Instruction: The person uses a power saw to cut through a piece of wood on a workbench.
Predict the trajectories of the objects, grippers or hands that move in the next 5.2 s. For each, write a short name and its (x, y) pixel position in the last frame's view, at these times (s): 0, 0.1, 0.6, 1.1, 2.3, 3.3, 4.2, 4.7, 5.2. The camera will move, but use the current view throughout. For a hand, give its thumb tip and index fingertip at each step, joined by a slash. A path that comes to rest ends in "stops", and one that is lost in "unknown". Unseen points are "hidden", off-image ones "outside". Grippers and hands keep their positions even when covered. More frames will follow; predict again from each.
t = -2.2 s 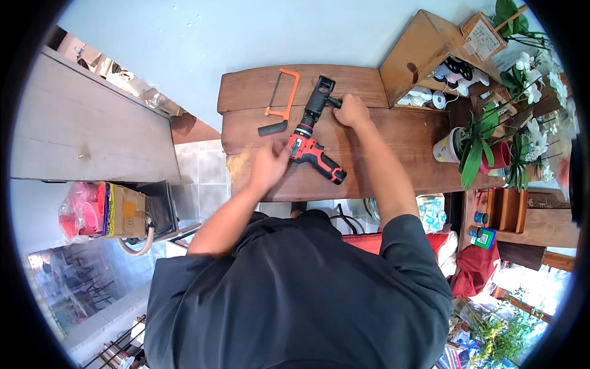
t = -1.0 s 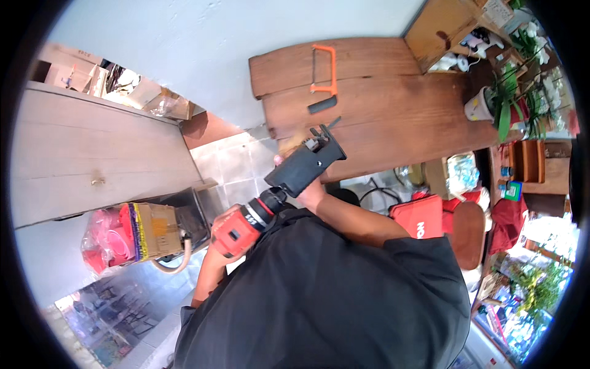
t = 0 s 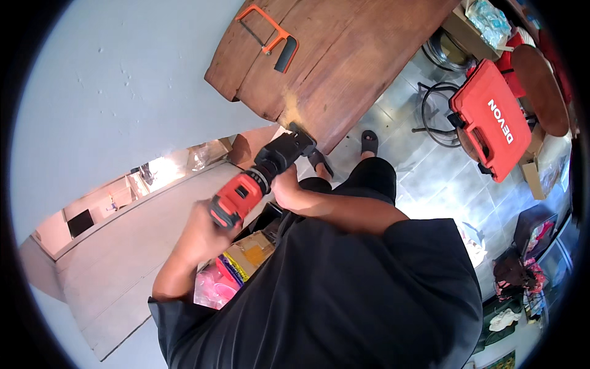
red and black cordless drill with saw attachment: (254, 182) (248, 168) (278, 187) (280, 190) (265, 201) (258, 194) (264, 194) stops
left hand: (239, 222)/(234, 209) (235, 210)/(232, 198) (235, 220)/(231, 199) (235, 213)/(230, 192) (235, 215)/(234, 192) (239, 216)/(236, 194) (241, 221)/(240, 201) (241, 221)/(239, 204) (244, 222)/(233, 207)
right hand: (265, 162)/(265, 161) (262, 162)/(262, 163) (275, 166)/(270, 174) (276, 166)/(276, 178) (269, 183)/(266, 182) (265, 175)/(264, 174) (269, 168)/(267, 168) (258, 180)/(263, 175) (275, 171)/(268, 173)

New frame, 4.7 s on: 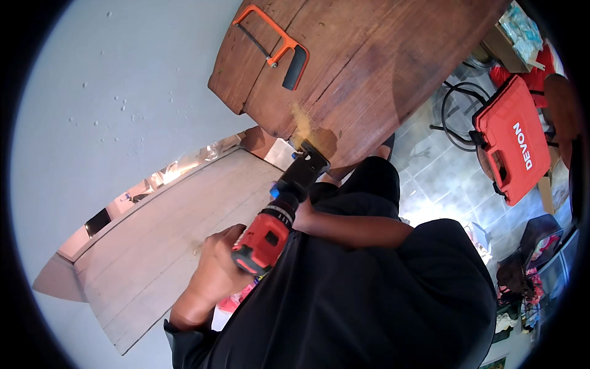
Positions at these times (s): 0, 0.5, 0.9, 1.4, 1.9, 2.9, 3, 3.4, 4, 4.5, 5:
red and black cordless drill with saw attachment: (276, 217) (276, 216) (276, 216) (273, 214) (273, 197) (266, 196) (267, 193) (263, 186) (235, 163) (263, 164) (256, 200)
left hand: (253, 256)/(250, 241) (256, 257)/(244, 243) (252, 254)/(248, 241) (251, 253)/(250, 237) (252, 252)/(251, 234) (250, 223)/(263, 187) (245, 222)/(260, 181) (245, 226)/(256, 185) (248, 232)/(245, 209) (257, 226)/(260, 206) (253, 220)/(260, 207)
right hand: (270, 193)/(275, 187) (288, 181)/(280, 184) (288, 182)/(281, 185) (283, 180)/(277, 184) (278, 178)/(275, 176) (267, 182)/(278, 170) (266, 180)/(278, 167) (270, 172)/(269, 169) (258, 159)/(253, 167) (278, 196)/(281, 193) unknown

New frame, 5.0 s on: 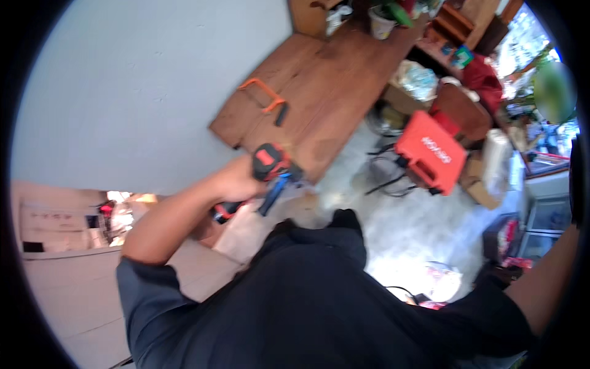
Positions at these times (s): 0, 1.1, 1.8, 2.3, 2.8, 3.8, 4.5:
red and black cordless drill with saw attachment: (271, 165) (282, 167) (265, 204) (267, 214) (270, 225) (256, 216) (258, 214)
left hand: (263, 188)/(271, 176) (275, 195)/(283, 178) (267, 205)/(264, 188) (269, 209)/(268, 188) (275, 206)/(271, 188) (263, 211)/(264, 190) (262, 209)/(264, 191)
right hand: (440, 75)/(446, 74) (335, 231)/(333, 225) (259, 211)/(250, 214) (262, 215)/(255, 220) (262, 224)/(254, 227) (251, 223)/(251, 219) (252, 216)/(253, 214)

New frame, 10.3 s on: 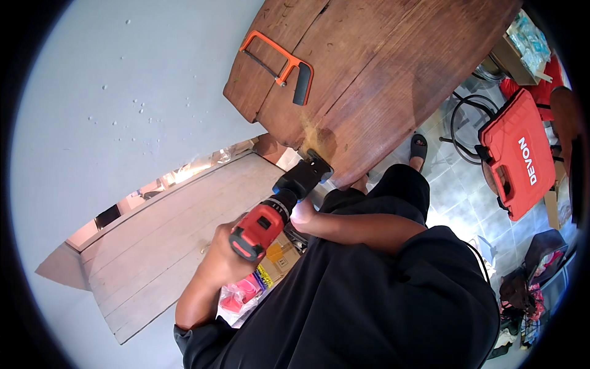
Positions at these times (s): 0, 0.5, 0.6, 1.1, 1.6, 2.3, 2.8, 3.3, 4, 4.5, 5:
red and black cordless drill with saw attachment: (272, 211) (270, 211) (272, 211) (269, 211) (287, 224) (286, 224) (284, 219) (282, 218) (278, 214) stops
left hand: (261, 253)/(261, 233) (260, 253)/(262, 230) (259, 248)/(262, 226) (257, 248)/(260, 225) (266, 260)/(270, 223) (265, 262)/(272, 227) (264, 260)/(271, 226) (264, 256)/(269, 226) (263, 252)/(267, 229) stops
right hand: (279, 187)/(279, 191) (283, 185)/(280, 188) (280, 186)/(278, 188) (280, 184)/(277, 188) (296, 191)/(288, 197) (288, 189)/(284, 194) (286, 191)/(283, 192) (288, 190)/(285, 192) (283, 187)/(283, 189) (286, 186)/(283, 188) (281, 187)/(281, 188)

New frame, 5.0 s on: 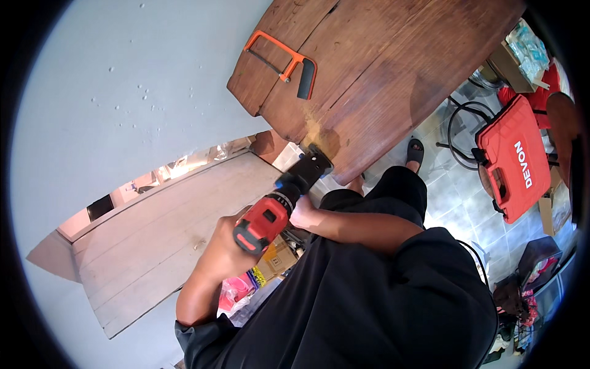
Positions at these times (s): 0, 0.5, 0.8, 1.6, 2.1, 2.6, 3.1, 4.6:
red and black cordless drill with saw attachment: (276, 204) (276, 181) (286, 163) (295, 147) (292, 144) (290, 149) (288, 146) (283, 152)
left hand: (262, 245)/(265, 225) (253, 218)/(254, 202) (257, 216)/(257, 205) (263, 205)/(262, 201) (262, 205)/(262, 199) (261, 206)/(265, 199) (260, 204)/(261, 203) (257, 217)/(258, 214)
right hand: (279, 182)/(280, 183) (283, 181)/(283, 180) (288, 169)/(289, 169) (294, 155)/(291, 165) (295, 153)/(288, 162) (289, 159)/(288, 166) (292, 165)/(293, 170) (291, 166)/(291, 169)

